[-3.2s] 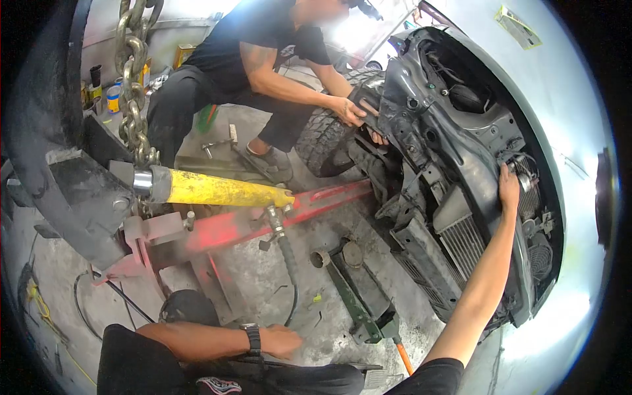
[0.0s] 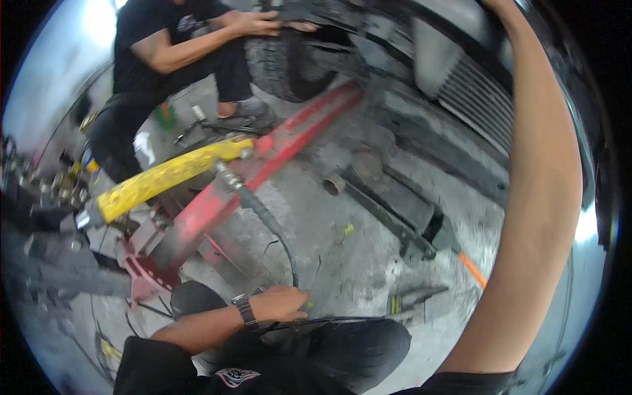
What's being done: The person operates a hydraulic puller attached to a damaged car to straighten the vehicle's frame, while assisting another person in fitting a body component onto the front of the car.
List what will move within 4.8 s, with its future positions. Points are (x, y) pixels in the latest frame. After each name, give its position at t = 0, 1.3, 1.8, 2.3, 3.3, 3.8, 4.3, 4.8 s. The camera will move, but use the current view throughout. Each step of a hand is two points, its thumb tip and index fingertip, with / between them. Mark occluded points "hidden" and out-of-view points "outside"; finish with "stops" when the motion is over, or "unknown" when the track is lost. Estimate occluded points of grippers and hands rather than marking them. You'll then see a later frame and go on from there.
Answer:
left hand: (307, 316)/(303, 298) (287, 318)/(287, 301) stops

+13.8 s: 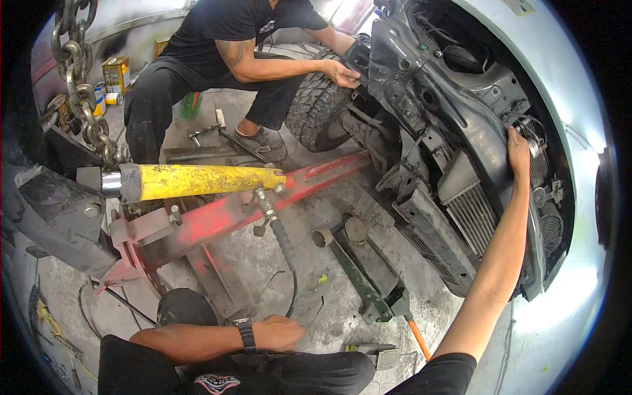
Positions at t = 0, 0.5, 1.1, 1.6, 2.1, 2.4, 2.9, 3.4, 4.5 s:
thin black L-shaped hex key: (321, 306) (321, 306) (321, 306) (321, 306) (305, 283) (323, 279) hidden hidden (336, 143)
left hand: (291, 345)/(293, 334) (291, 346)/(295, 334) (291, 346)/(293, 334) (304, 339)/(304, 327) (342, 295)/(340, 287) (364, 264)/(361, 267) (448, 294)/(437, 282) (403, 241)/(377, 210) (349, 150)/(343, 158)
right hand: (512, 128)/(510, 135) (512, 129)/(510, 132) (511, 127)/(510, 137) (510, 126)/(509, 136) (494, 166)/(493, 165) (504, 179)/(502, 176) (514, 167)/(514, 162) (519, 133)/(521, 129) (512, 124)/(510, 134)

